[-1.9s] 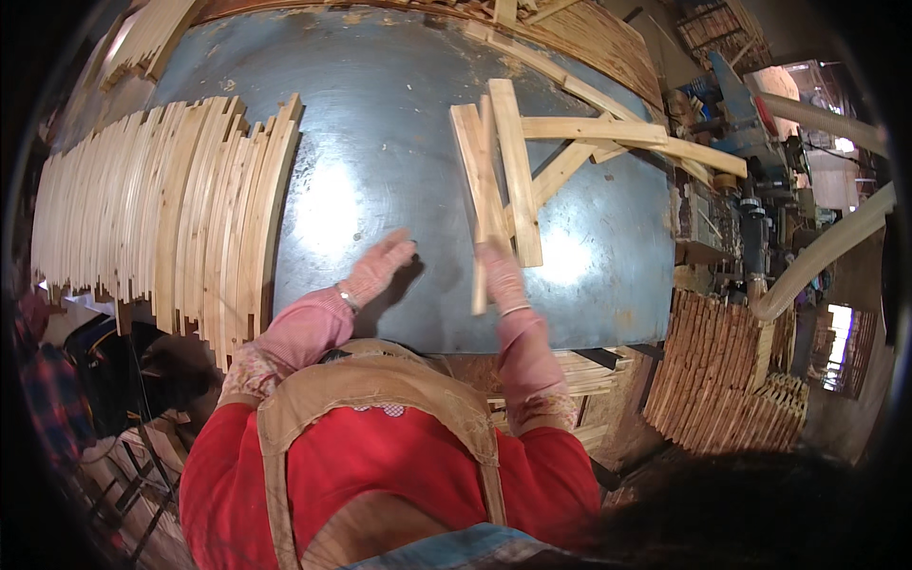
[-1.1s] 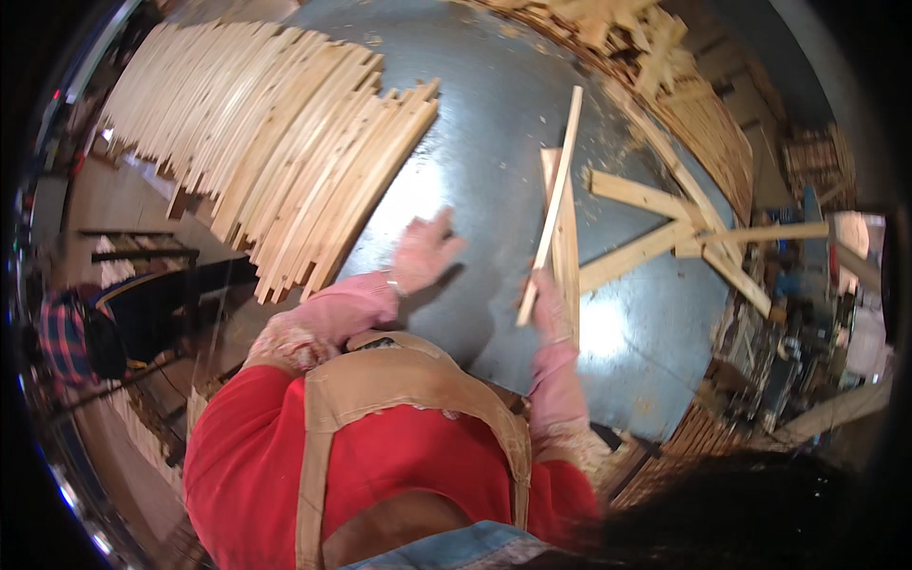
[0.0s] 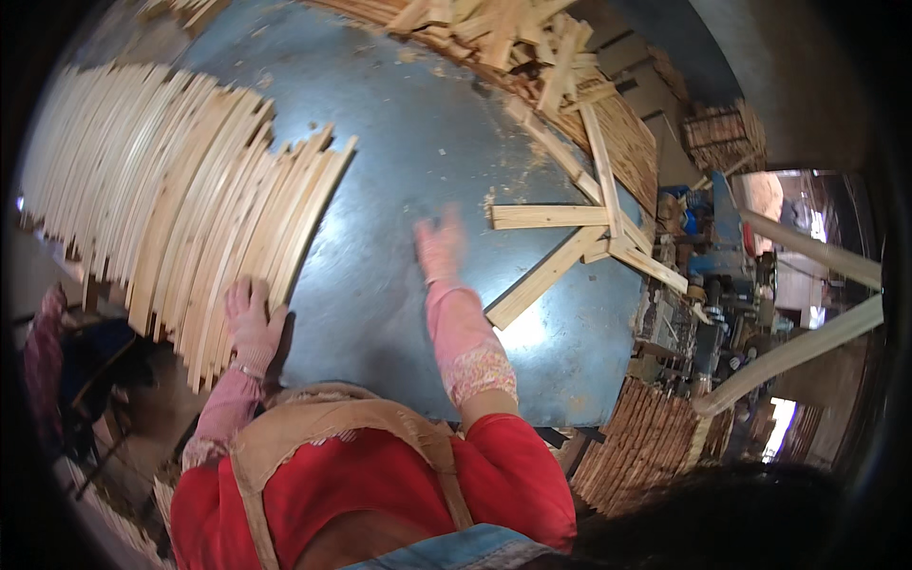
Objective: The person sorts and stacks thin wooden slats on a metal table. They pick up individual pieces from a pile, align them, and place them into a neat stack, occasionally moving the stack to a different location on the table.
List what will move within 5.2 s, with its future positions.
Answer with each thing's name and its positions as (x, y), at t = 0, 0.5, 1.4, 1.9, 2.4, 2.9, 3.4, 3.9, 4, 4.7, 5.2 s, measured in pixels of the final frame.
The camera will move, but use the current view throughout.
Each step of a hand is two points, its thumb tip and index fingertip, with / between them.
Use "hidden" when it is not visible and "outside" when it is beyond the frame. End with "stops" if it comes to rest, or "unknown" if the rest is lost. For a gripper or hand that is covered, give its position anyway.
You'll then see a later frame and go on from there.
pale wooden slat: (550, 217) (522, 226) (413, 245) (415, 212) (416, 221) (428, 235) (327, 228) hidden hidden hidden hidden
pale wooden slat: (546, 276) (546, 276) (409, 251) (412, 221) (411, 229) (418, 234) (335, 231) hidden hidden hidden hidden
pale wooden slat: (601, 171) (601, 171) (601, 171) (611, 155) (585, 213) (440, 274) (341, 235) (321, 266) (321, 266) hidden hidden
long wooden slat: (559, 150) (559, 150) (559, 150) (559, 150) (516, 240) (538, 373) stops
pale wooden slat: hidden hidden hidden hidden hidden (570, 307) (560, 301) (435, 307) (431, 306) (324, 238) (324, 238)
pale wooden slat: hidden hidden hidden (656, 272) (656, 272) (656, 272) (656, 272) (656, 272) (656, 272) (485, 261) (381, 258)
pale wooden slat: hidden hidden hidden hidden hidden (584, 299) (584, 299) (584, 299) (584, 299) (584, 299) (560, 280)
left hand: (284, 306)/(267, 278) (402, 284)/(405, 247) (383, 270)/(392, 298) (377, 260)/(396, 290) (381, 255)/(401, 288) (402, 264)/(422, 285) (313, 337)/(286, 299) (373, 334)/(356, 310) (387, 339)/(373, 330) (333, 325)/(314, 292) (310, 330)/(292, 303)
right hand: (435, 231)/(462, 217) (499, 233)/(503, 233) (454, 278)/(461, 263) (582, 181)/(609, 179) (561, 240)/(583, 237) (438, 303)/(443, 288) (527, 325)/(551, 318) (403, 347)/(394, 333) (388, 356)/(380, 355) (476, 266)/(475, 265) (530, 279)/(539, 253)

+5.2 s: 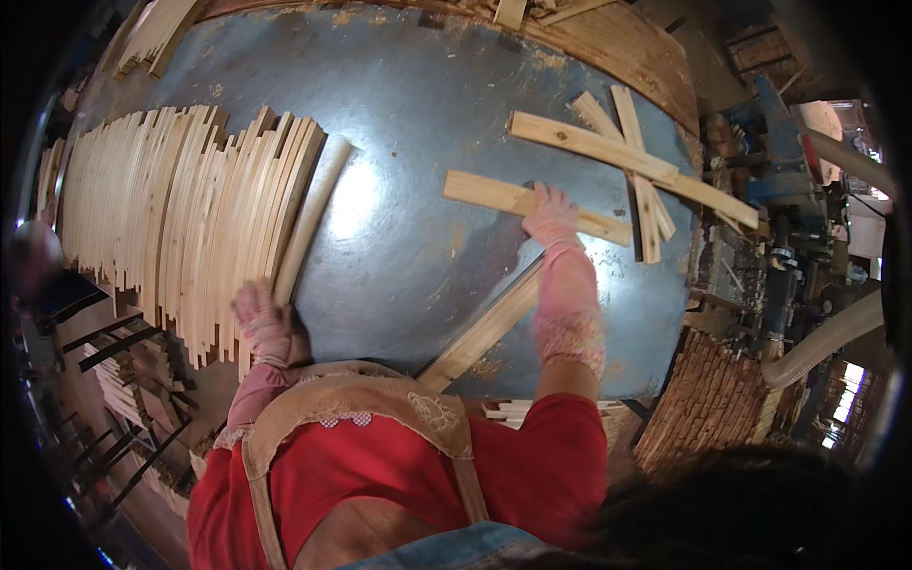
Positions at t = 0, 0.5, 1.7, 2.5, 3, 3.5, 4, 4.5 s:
long wooden slat: (487, 325) (487, 325) (536, 240) (318, 205) stops
pale wooden slat: (312, 221) (295, 235) hidden hidden hidden hidden hidden hidden
pale wooden slat: (534, 207) (430, 222) (303, 218) hidden hidden hidden hidden hidden
wooden slat with dark knot: (591, 147) (591, 147) (591, 147) (471, 118) (442, 199) (442, 199) (442, 199) (409, 195)
wide wooden slat: hidden (527, 88) (527, 88) (527, 88) (552, 80) (496, 172) outside outside
left hand: (289, 304)/(266, 281) (411, 265)/(404, 254) (289, 286)/(265, 257) (300, 308)/(274, 269) (301, 306)/(274, 268) (304, 300)/(279, 263) (306, 292)/(280, 256) (316, 287)/(286, 252)
right hand: (529, 215)/(535, 183) (433, 218)/(452, 204) (526, 268)/(537, 274) (497, 140)/(494, 110) (568, 127)/(593, 109) (494, 249)/(525, 227) (457, 74)/(494, 48) (392, 209)/(410, 190)

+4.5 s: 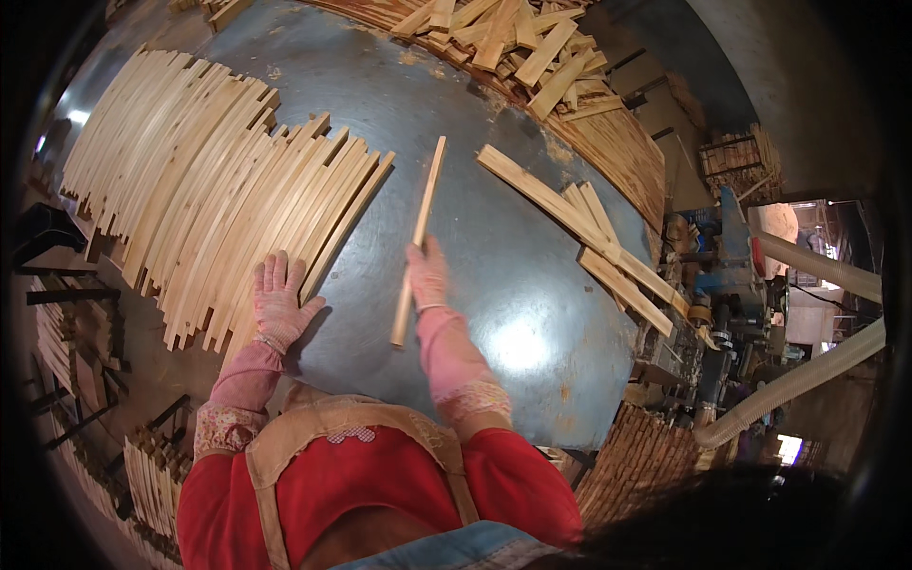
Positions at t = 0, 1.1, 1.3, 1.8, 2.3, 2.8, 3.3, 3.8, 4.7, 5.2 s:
wooden slat with dark knot: (419, 239) (347, 220) (347, 220) hidden hidden hidden hidden hidden hidden hidden
wide wooden slat: (549, 199) (458, 226) (406, 228) (177, 156) (181, 166) stops
stack of thin wooden slats: (264, 228) (264, 228) (264, 228) (255, 234) (255, 245) (253, 246) (298, 238) (299, 221) (290, 199) (268, 269)
left hand: (319, 302)/(298, 260) (315, 278)/(303, 249) (357, 282)/(361, 254) (152, 202)/(154, 187) (165, 308)/(145, 299) (162, 293)/(168, 292) (227, 233)/(214, 218) (229, 212)/(240, 198) (196, 209)/(193, 157) (194, 262)/(198, 239)
right hand: (409, 248)/(424, 236) (474, 229)/(473, 205) (398, 252)/(385, 229) (318, 283)/(348, 255) (331, 273)/(354, 255) (357, 262)/(368, 249) (405, 230)/(422, 224) (397, 215)/(387, 208) (378, 266)/(396, 240) (360, 316)/(376, 301)

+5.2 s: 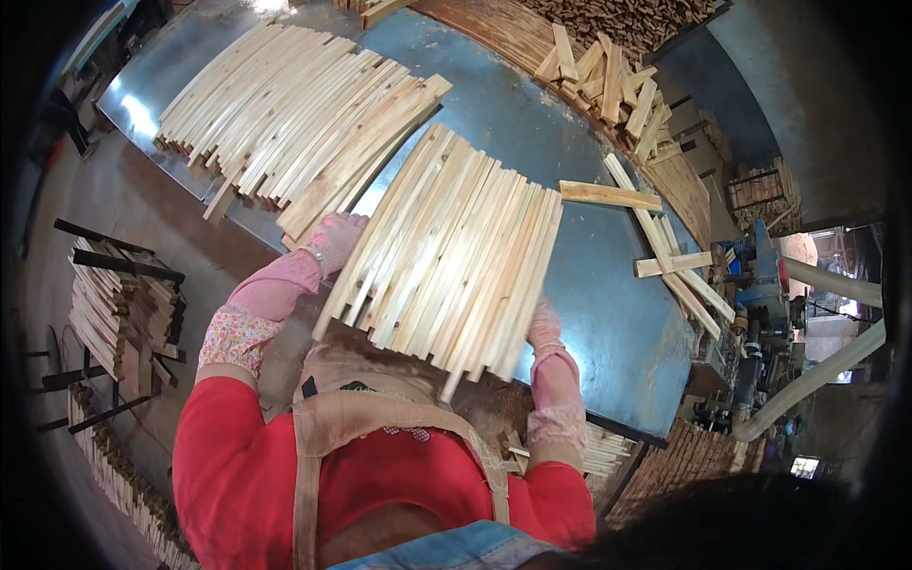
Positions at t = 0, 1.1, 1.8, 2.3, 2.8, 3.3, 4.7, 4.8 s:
stack of thin wooden slats: (449, 256) (461, 218) stops
yellowish wooden slat: (610, 195) (610, 195) (616, 188) (614, 203) (531, 247) (531, 247) hidden hidden
pale wooden slat: (637, 211) (637, 211) (629, 202) (528, 234) (520, 245) hidden hidden hidden
pinkish wooden slat: (673, 264) (673, 264) (673, 264) (673, 264) (603, 214) (549, 260) hidden hidden
pale wooden slat: hidden hidden (726, 255) (726, 255) (726, 255) (726, 255) (531, 249) (529, 253)
left hand: (355, 242)/(360, 220) (473, 252)/(457, 218) (581, 188)/(584, 173) (604, 231)/(596, 229) (506, 307)/(508, 283) (517, 307)/(509, 277) (512, 316)/(507, 280) (508, 319)/(504, 280)
right hand: (521, 305)/(528, 294) (481, 300)/(483, 289) (629, 252)/(639, 235) (498, 316)/(504, 303) (601, 272)/(623, 263) (535, 321)/(536, 313) (522, 310)/(517, 302) (558, 260)/(560, 243)

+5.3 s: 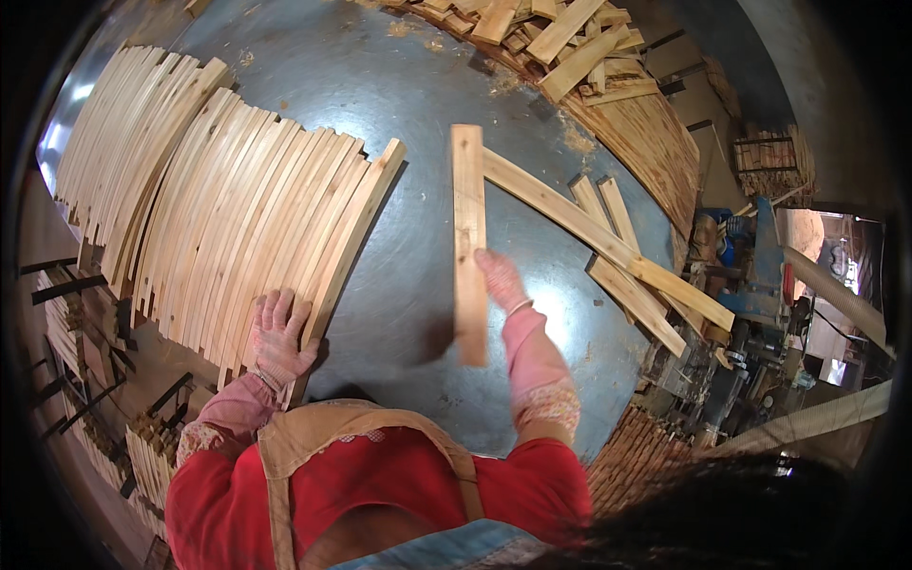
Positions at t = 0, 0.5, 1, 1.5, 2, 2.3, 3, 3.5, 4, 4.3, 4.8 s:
knotty wooden slat: (469, 242) (358, 253) (358, 253) hidden hidden hidden hidden hidden hidden hidden hidden
long wooden slat: (563, 208) (528, 184) (379, 258) (363, 238) (363, 238) (363, 238) hidden hidden hidden hidden hidden
yellowish wooden slat: (684, 292) (684, 292) (684, 292) (653, 271) (641, 328) (601, 363) (451, 308) (363, 247) hidden hidden hidden
pale wooden slat: hidden hidden (682, 302) (682, 302) (662, 316) (634, 316) (566, 292) (404, 297) (367, 273) hidden hidden
knotty wooden slat: hidden hidden (599, 213) (599, 213) (597, 308) (557, 329) (557, 329) (557, 329) (542, 347) (453, 340) (396, 256)
pale wooden slat: hidden hidden hidden hidden hidden (632, 457) (632, 457) (632, 457) (632, 457) (570, 431) (502, 365)
reddish wooden slat: (637, 305) (637, 305) (637, 305) (637, 305) (613, 355) (588, 364) stops
left hand: (314, 342)/(305, 305) (320, 344)/(314, 301) (336, 342)/(318, 291) (334, 331)/(325, 291) (324, 319)/(320, 278) (327, 314)/(320, 270) (419, 336)/(412, 324) (341, 331)/(333, 295) (386, 357)/(391, 323) (432, 367)/(429, 354) (364, 335)/(366, 301)
right hand: (479, 248)/(472, 258) (509, 194)/(530, 163) (366, 276)/(379, 279) (618, 209)/(637, 212) (516, 316)/(528, 302) (519, 377)/(552, 364) (514, 327)/(552, 325) (362, 375)/(383, 346) (492, 395)/(515, 392) (462, 391)/(503, 387) (435, 372)/(463, 357)

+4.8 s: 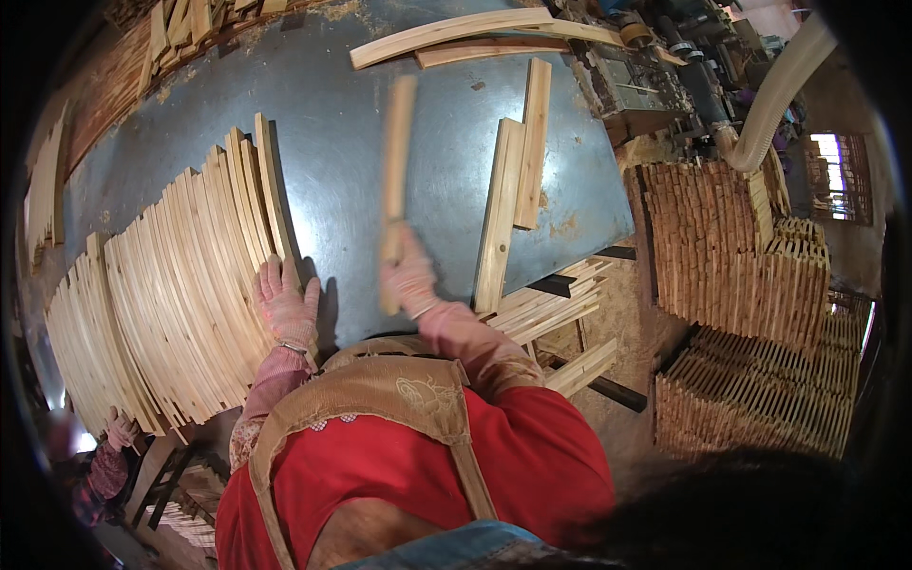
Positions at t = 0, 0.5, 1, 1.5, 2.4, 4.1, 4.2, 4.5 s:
pale wooden slat: (396, 192) (276, 218) hidden hidden hidden hidden hidden hidden
pale wooden slat: (499, 214) (503, 213) (345, 208) (285, 204) hidden hidden hidden hidden
reddish wooden slat: (533, 142) (533, 142) (534, 142) (423, 168) (285, 186) hidden hidden hidden
long wooden slat: (449, 30) (449, 30) (449, 30) (449, 30) (302, 102) hidden hidden hidden
pale wooden slat: (584, 30) (584, 30) (584, 30) (584, 30) (584, 30) (298, 162) stops
pale wooden slat: hidden hidden hidden hidden hidden (489, 14) (489, 14) (463, 27)
left hand: (311, 282)/(284, 256) (311, 284)/(284, 255) (355, 244)/(343, 243) (318, 267)/(287, 243) (321, 272)/(300, 242) (351, 262)/(304, 230) stops
right hand: (390, 258)/(402, 226) (476, 263)/(502, 246) (483, 195)/(512, 185) (405, 231)/(403, 215) (375, 136)/(378, 130) (313, 151)/(318, 143) (319, 148)/(315, 137) (443, 61)/(433, 38)

